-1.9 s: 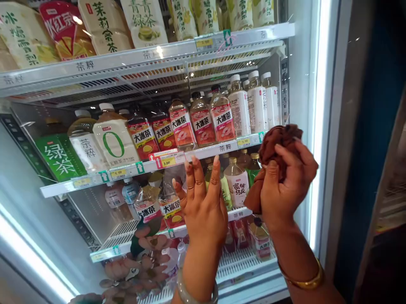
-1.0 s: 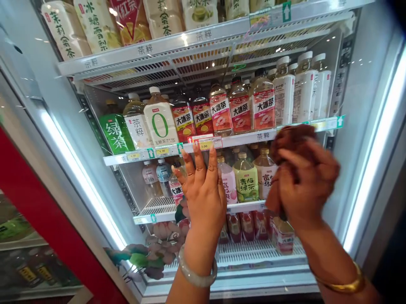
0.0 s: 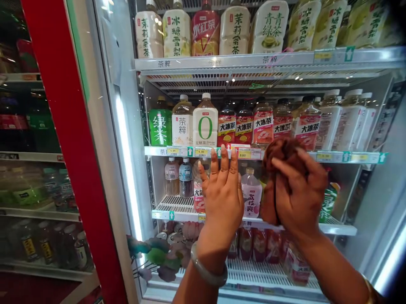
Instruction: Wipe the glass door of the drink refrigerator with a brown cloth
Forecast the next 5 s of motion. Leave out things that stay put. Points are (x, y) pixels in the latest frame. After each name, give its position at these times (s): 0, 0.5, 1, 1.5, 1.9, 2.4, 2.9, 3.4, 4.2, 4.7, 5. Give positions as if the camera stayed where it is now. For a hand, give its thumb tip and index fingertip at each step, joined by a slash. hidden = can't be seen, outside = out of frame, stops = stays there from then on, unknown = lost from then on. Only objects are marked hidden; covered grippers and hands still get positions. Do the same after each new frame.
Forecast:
brown cloth: (279, 167) (301, 160) (291, 163) (281, 166) (274, 169) (251, 161) (219, 152) (175, 158) (145, 150) (131, 176) (172, 188)
left hand: (235, 177)/(235, 150) (232, 178)/(234, 151) (235, 177)/(237, 151) (234, 176)/(236, 151) (225, 177)/(228, 151) (205, 173)/(211, 149) (185, 173)/(189, 148) (164, 172)/(163, 148) (127, 182)/(130, 155) (111, 192)/(119, 165) (144, 200)/(148, 172)
right hand: (269, 177)/(267, 163) (279, 171)/(293, 153) unknown

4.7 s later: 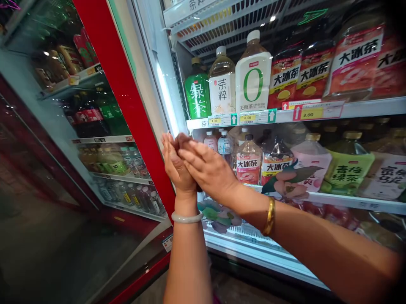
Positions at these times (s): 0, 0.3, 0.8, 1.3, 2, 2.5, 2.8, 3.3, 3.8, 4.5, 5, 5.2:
brown cloth: (183, 144) (224, 153) (263, 157) (338, 162) (377, 166) (358, 175) (348, 180) (394, 177) outside outside outside outside
left hand: (173, 155)/(172, 134) (201, 162)/(198, 138) (247, 185)/(234, 159) (309, 190)/(302, 161) (339, 195)/(323, 160) (344, 197)/(335, 163) (359, 202)/(357, 168) outside outside outside outside outside
right hand: (194, 169)/(180, 162) (232, 179)/(218, 169) (279, 192)/(264, 180) (345, 194)/(342, 182) (386, 194)/(385, 185) unknown

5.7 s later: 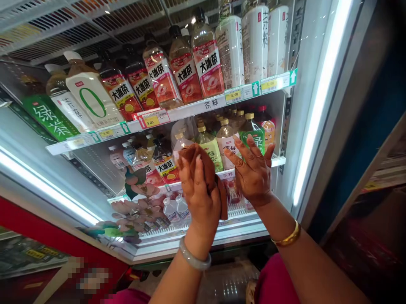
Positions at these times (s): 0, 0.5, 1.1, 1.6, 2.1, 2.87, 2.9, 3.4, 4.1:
brown cloth: (200, 167) (224, 160) (235, 165) (224, 151) (241, 154) (228, 150) (235, 150) (257, 156) (252, 144)
left hand: (216, 181)/(208, 164) (227, 180)/(231, 164) (238, 184)/(246, 167) (237, 173)/(243, 154) (243, 173)/(259, 156) (237, 171)/(240, 149) (241, 174)/(249, 153) (263, 175)/(286, 159) (260, 170)/(274, 150)
right hand: (238, 163)/(227, 150) (244, 161)/(236, 145) (250, 161)/(241, 145) (257, 158)/(260, 137) (258, 157)/(261, 136) (265, 156)/(271, 134) (266, 156)/(271, 134) (268, 154)/(275, 134) (271, 155)/(276, 135)

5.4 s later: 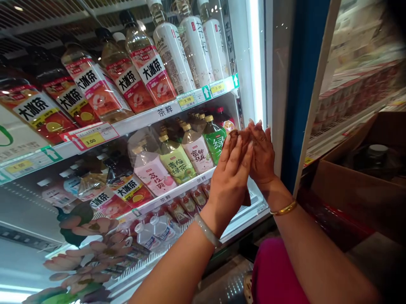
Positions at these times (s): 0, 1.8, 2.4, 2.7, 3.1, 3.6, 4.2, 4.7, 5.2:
brown cloth: (238, 144) (267, 138) (256, 160) (254, 166) (252, 174) (242, 173) (212, 203) (206, 207) (195, 208)
left hand: (247, 170)/(254, 147) (272, 166)/(278, 138) (236, 184)/(225, 164) (239, 188)/(226, 166) (230, 199)/(212, 175) (227, 205)/(210, 184) (214, 215)/(192, 190) (200, 225)/(176, 202) (184, 230)/(155, 209)
right hand: (247, 148)/(248, 129) (278, 158)/(271, 137) (253, 167)/(258, 146) (248, 174)/(254, 153) (247, 178)/(254, 157) (239, 184)/(239, 162) (218, 204)/(204, 192) (213, 204)/(198, 193) (201, 206)/(181, 204)

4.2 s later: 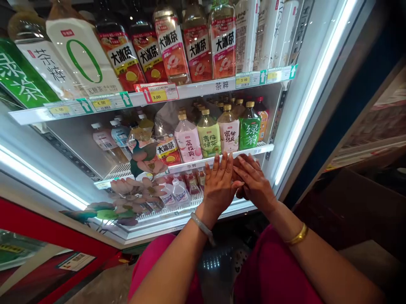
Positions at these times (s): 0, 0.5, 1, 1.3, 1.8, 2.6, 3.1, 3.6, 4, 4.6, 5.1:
brown cloth: (242, 173) (237, 174) (228, 172) (208, 181) (189, 185) (161, 190) (147, 189) (143, 180) (123, 193) (92, 185) (61, 201)
left hand: (244, 182)/(232, 157) (229, 186)/(215, 162) (216, 186)/(200, 163) (209, 185)/(196, 162) (186, 194)/(172, 171) (157, 197)/(135, 171) (143, 196)/(121, 169) (126, 202)/(100, 174) (119, 205)/(96, 178) (89, 206)/(62, 182) (68, 206)/(42, 187)
right hand: (245, 176)/(239, 162) (241, 174)/(235, 160) (231, 174)/(220, 165) (212, 185)/(199, 182) (195, 188)/(179, 190) (167, 190)/(152, 189) (156, 189)/(138, 188) (150, 189)/(126, 189) (133, 194)/(102, 197) (102, 194)/(70, 193) (81, 209)/(60, 207)

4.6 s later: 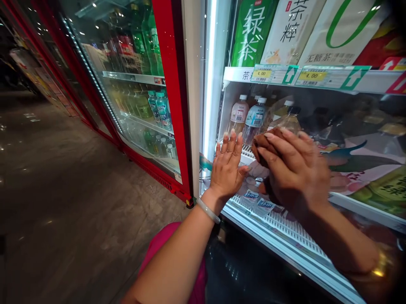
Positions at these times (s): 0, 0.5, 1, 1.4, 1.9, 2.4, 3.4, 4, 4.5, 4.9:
brown cloth: (268, 156) (229, 152) (215, 150) (217, 171) (232, 183) (279, 189) (363, 234) (392, 249) outside outside
left hand: (250, 172)/(241, 137) (231, 159)/(221, 132) (216, 157)/(209, 136) (210, 163)/(207, 143) (222, 176)/(224, 159) (249, 193)/(258, 175) (323, 228)/(369, 217) (351, 241)/outside (368, 246)/outside (403, 267)/outside
right hand: (262, 168)/(252, 153) (236, 167)/(228, 156) (220, 160)/(210, 148) (217, 176)/(210, 170) (237, 188)/(226, 180) (273, 202)/(265, 191) (355, 238)/(348, 231) (381, 256)/(375, 249) outside/(405, 260) outside

